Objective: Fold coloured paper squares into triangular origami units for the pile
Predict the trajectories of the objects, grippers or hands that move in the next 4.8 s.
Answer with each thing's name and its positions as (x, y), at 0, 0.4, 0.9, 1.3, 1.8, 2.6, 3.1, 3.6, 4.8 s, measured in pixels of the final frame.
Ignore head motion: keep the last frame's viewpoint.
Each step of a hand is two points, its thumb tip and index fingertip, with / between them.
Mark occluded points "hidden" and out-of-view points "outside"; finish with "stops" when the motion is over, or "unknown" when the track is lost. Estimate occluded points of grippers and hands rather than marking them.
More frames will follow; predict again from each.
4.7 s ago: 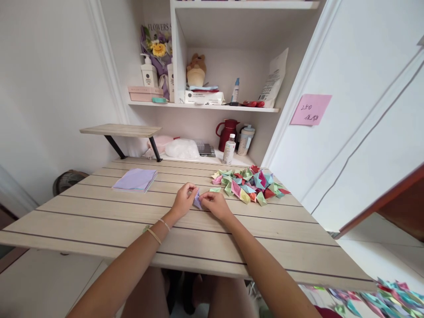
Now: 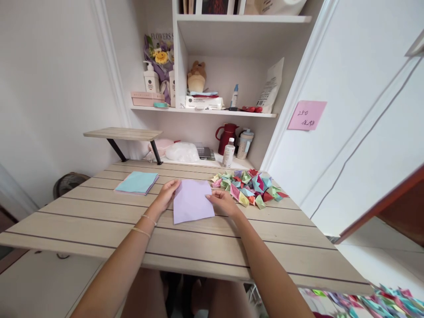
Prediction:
lavender paper square: (193, 201) (201, 189) (197, 187) (196, 186) (207, 190) (194, 199) (198, 195) (201, 192) (203, 197)
left hand: (181, 184)/(183, 184) (190, 192)/(191, 189) (189, 190)/(190, 184) (193, 192)/(193, 188) (197, 197)/(200, 198) (188, 185)/(197, 188) (198, 203)/(200, 190) (199, 197)/(190, 178) (200, 198)/(199, 184)
right hand: (209, 197)/(208, 198) (216, 190)/(213, 189) (206, 204)/(199, 192) (204, 205)/(199, 190) (205, 199)/(207, 195) (203, 205)/(201, 199) (204, 205)/(203, 204) (205, 197)/(208, 189) (208, 197)/(205, 187)

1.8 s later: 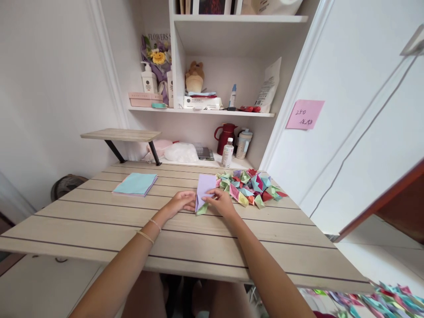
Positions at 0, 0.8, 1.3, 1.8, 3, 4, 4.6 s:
lavender paper square: (205, 191) (193, 200) (197, 196) (199, 193) (202, 198) (202, 201) (201, 196)
left hand: (196, 198)/(199, 198) (187, 186)/(196, 189) (197, 204)/(199, 191) (198, 198)/(189, 179) (199, 199)/(197, 185) (196, 199)/(199, 194) (196, 195)/(194, 194)
right hand: (205, 200)/(206, 196) (202, 206)/(200, 200) (203, 206)/(202, 205) (204, 197)/(207, 190) (207, 197)/(204, 188) (205, 199)/(205, 194) (209, 199)/(208, 197)

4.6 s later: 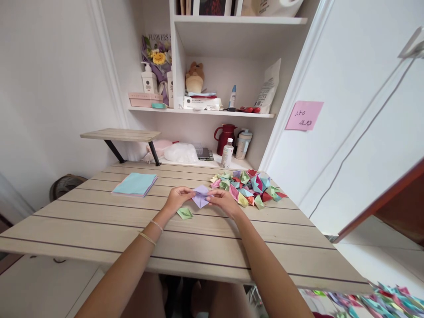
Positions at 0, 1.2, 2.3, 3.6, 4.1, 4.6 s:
right hand: (208, 200)/(207, 197) (204, 200)/(198, 196) (201, 203)/(198, 198) (201, 201)/(199, 197) (206, 196)/(204, 188) (201, 201)/(195, 200)

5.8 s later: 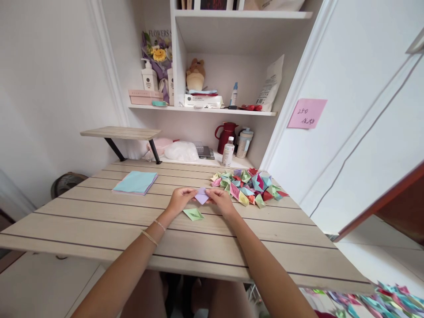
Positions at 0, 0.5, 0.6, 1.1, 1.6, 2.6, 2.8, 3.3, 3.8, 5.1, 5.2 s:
left hand: (198, 194)/(197, 194) (200, 197)/(198, 191) (200, 198)/(199, 192) (200, 196)/(201, 193) (200, 196)/(199, 193) (198, 198)/(202, 201) (198, 197)/(201, 200) (198, 195)/(199, 196) (201, 197)/(202, 189) (203, 199)/(200, 183) (201, 195)/(200, 184)
right hand: (207, 193)/(204, 194) (204, 197)/(203, 190) (205, 196)/(203, 192) (204, 198)/(200, 194) (208, 198)/(203, 194) (203, 201)/(201, 202) (204, 201)/(201, 201) (204, 205)/(201, 204) (204, 198)/(203, 199) (205, 196)/(203, 195) (206, 194)/(205, 194)

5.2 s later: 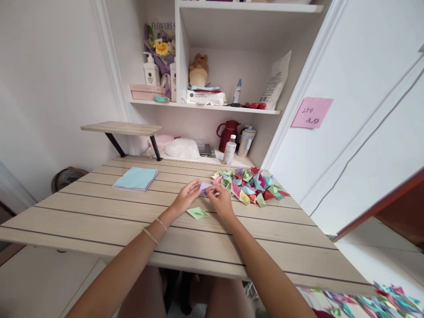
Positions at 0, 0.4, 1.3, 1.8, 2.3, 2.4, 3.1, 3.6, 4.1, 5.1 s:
lavender paper square: (205, 188) (200, 193) (196, 190) (198, 193) (230, 173) stops
light blue paper square: (136, 178) (136, 178) (136, 178) (136, 178) (136, 177) (136, 177) (201, 188) (203, 185) stops
left hand: (202, 193)/(201, 181) (202, 196)/(202, 190) (193, 184)/(198, 183) (194, 186)/(197, 183) (150, 184)/(145, 184) (150, 184)/(147, 187) (185, 180)/(186, 181) (194, 189)/(194, 186) (187, 181)/(188, 179) (194, 190)/(194, 184)
right hand: (207, 192)/(206, 192) (205, 196)/(203, 195) (205, 196)/(202, 188) (206, 196)/(205, 196) (228, 186)/(235, 175) (226, 187)/(232, 175) (210, 191)/(209, 185) (214, 187)/(212, 188) (219, 187)/(214, 183) (206, 197)/(202, 193)

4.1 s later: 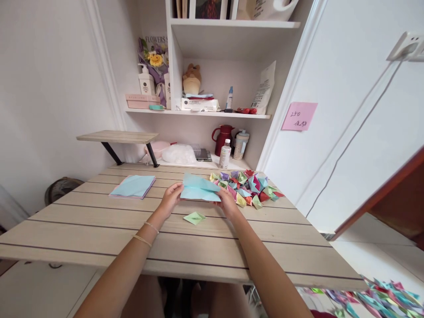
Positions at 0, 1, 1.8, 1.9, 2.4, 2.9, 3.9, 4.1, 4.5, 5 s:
light blue paper square: (199, 188) (198, 190) (201, 192) (201, 193) (195, 197) (197, 195) (198, 197) stops
left hand: (183, 186)/(185, 185) (191, 196)/(191, 189) (197, 202)/(197, 203) (197, 202)/(196, 204) (191, 193)/(196, 194) (197, 200)/(190, 181) (198, 203)/(195, 184) (197, 200)/(195, 184) (195, 200)/(198, 195) (194, 197)/(195, 193)
right hand: (215, 191)/(210, 188) (202, 202)/(199, 198) (207, 193)/(207, 188) (209, 191)/(208, 193) (202, 200)/(205, 200) (202, 198)/(204, 194) (200, 200)/(201, 189) (201, 199)/(202, 189) (205, 199)/(204, 195) (209, 199)/(206, 194)

